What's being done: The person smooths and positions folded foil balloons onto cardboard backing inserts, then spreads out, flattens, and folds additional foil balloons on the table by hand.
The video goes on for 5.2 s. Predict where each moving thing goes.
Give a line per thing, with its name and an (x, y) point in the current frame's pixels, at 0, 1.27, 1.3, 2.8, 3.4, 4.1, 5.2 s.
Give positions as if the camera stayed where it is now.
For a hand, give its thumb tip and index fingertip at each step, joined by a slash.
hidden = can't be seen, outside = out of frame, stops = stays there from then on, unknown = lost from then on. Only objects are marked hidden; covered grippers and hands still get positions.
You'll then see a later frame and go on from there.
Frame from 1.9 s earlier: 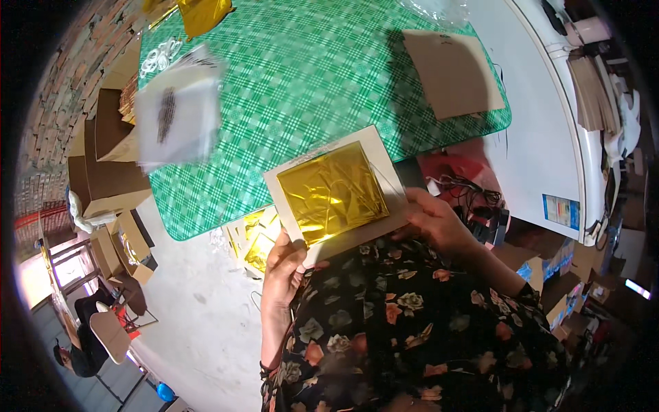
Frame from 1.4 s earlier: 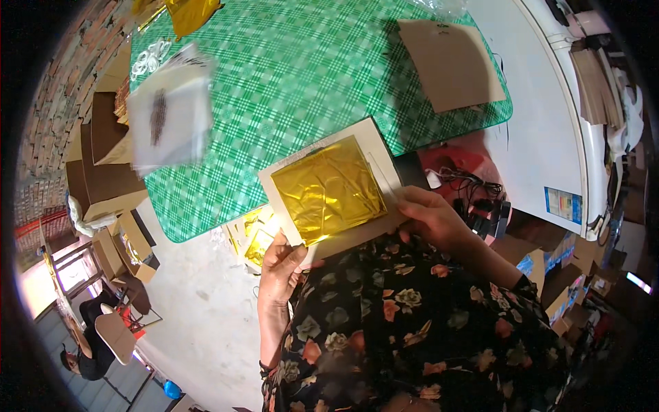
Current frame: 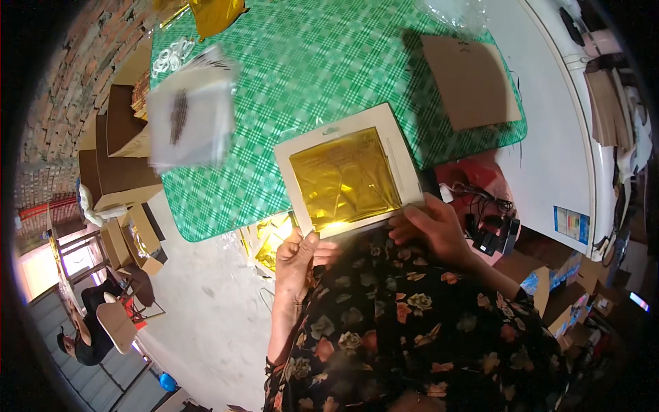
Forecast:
clear packet with folded gold balloon on cardboard: (345, 177) (334, 163) (335, 164) (331, 145) (315, 99) (320, 99) (320, 98)
left hand: (314, 235)/(319, 230) (310, 223)/(315, 210) (309, 224)/(313, 210) (304, 206)/(326, 222) (322, 150)/(322, 114) (350, 141)/(370, 102) (355, 139)/(355, 91)
right hand: (409, 209)/(399, 206) (398, 195)/(408, 171) (398, 197)/(404, 177) (389, 174)/(393, 186) (374, 164)/(368, 142) (364, 176)/(357, 149) (347, 188)/(346, 155)

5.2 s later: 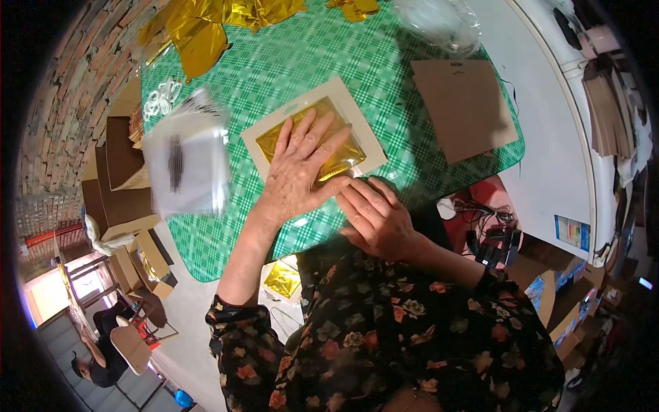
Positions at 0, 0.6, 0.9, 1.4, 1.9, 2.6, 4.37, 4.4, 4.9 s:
clear packet with folded gold balloon on cardboard: (312, 142) (313, 142) (314, 141) (314, 140) (315, 142) (317, 142) (322, 158) (322, 163) (328, 176)
left hand: (350, 181)/(347, 131) (345, 175)/(348, 136) (345, 172)/(350, 133) (340, 161)/(342, 119) (344, 166)/(349, 123) (345, 163)/(350, 121) (350, 180)/(357, 137) (351, 185)/(359, 142) (355, 200)/(365, 156)
right hand: (345, 229)/(342, 196) (350, 225)/(344, 201) (352, 226)/(343, 202) (352, 224)/(343, 203) (358, 225)/(347, 206) (407, 195)/(397, 181) (454, 253)/(455, 237) (449, 248)/(451, 227) (409, 223)/(397, 217)

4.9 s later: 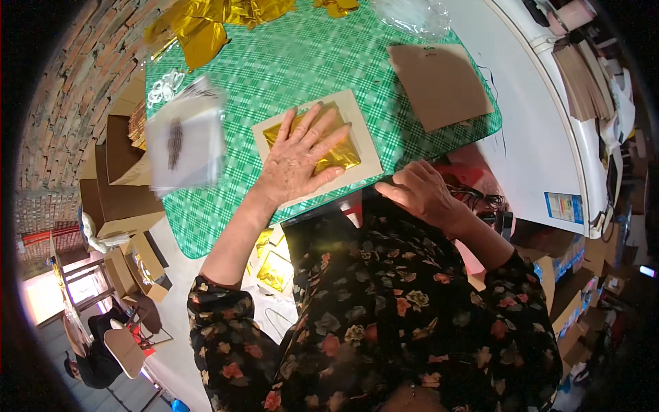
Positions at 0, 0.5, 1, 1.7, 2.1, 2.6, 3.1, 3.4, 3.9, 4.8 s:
clear packet with folded gold balloon on cardboard: (315, 147) (315, 145) (315, 141) (316, 138) (315, 138) (315, 139) (316, 139) (317, 139) (305, 153) (305, 170)
right hand: (394, 193)/(381, 185) (380, 169)/(380, 166) (377, 161)/(377, 160) (380, 161)/(376, 157) (380, 163)/(377, 155) (381, 166)/(378, 159) (380, 166)/(377, 149) (387, 169)/(378, 149) (389, 154)/(382, 149) (386, 186)/(389, 168)

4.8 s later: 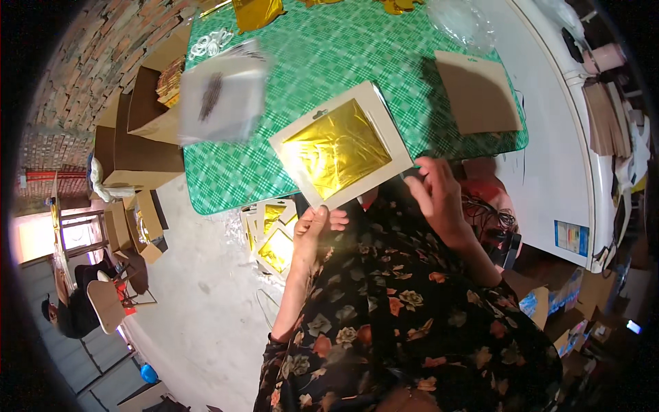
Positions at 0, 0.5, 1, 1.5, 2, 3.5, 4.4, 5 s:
clear packet with folded gold balloon on cardboard: (338, 148) (334, 158) (314, 190) (283, 289) (297, 251) (282, 229) stops
left hand: (322, 207)/(333, 209) (329, 215)/(336, 205) (312, 234)/(311, 224) (288, 303)/(287, 299) (298, 275)/(299, 273) (367, 67)/(327, 34) (125, 112)/(127, 111) (294, 13)/(294, 6)
right hand: (414, 178)/(420, 161) (404, 181)/(396, 178) (380, 202)/(373, 196) (401, 199)/(406, 200) (464, 202)/(467, 193) (382, 10)/(333, 5) (344, 10)/outside outside

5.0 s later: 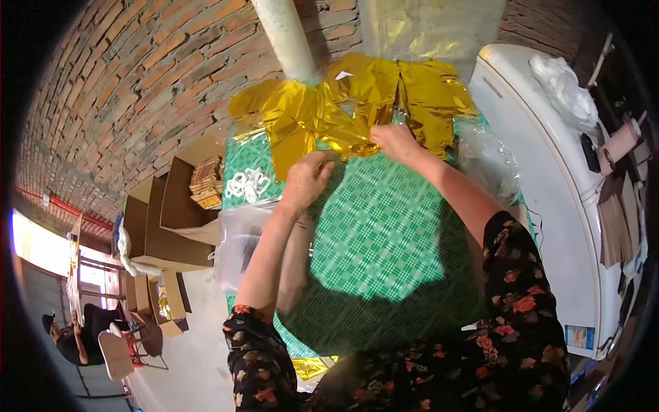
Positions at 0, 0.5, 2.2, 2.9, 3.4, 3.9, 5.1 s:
gold foil letter A balloon: (362, 105) (359, 100) (357, 97) (390, 97) (431, 100) (416, 88) (370, 272)
left hand: (330, 164)/(329, 153) (360, 147)/(350, 135) (359, 117)/(338, 101) (379, 121)/(355, 96) (339, 69)/(340, 61) (332, 105)/(327, 101) (324, 288)/(322, 263)
right hand: (372, 141)/(375, 139) (369, 130)/(374, 128) (364, 62)/(368, 62) unknown

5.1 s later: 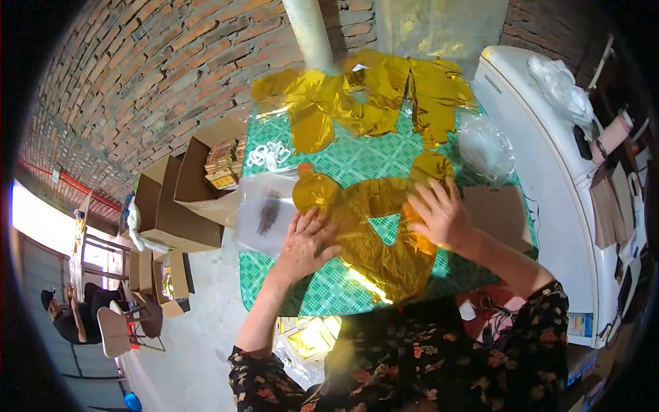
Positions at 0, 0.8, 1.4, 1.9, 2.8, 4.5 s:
gold foil shaped balloon: (311, 107) (311, 107) (316, 99) (314, 98) (310, 100) (406, 37)
left hand: (336, 247)/(336, 223) (321, 179)/(316, 162) (322, 149)/(314, 141) (314, 146)/(310, 143) (319, 147)/(301, 128) (312, 92)/(291, 81)
right hand: (414, 227)/(414, 197) (329, 146)/(328, 143) (321, 130)/(330, 131) (336, 115)/(329, 114) (317, 134)/(329, 131) outside

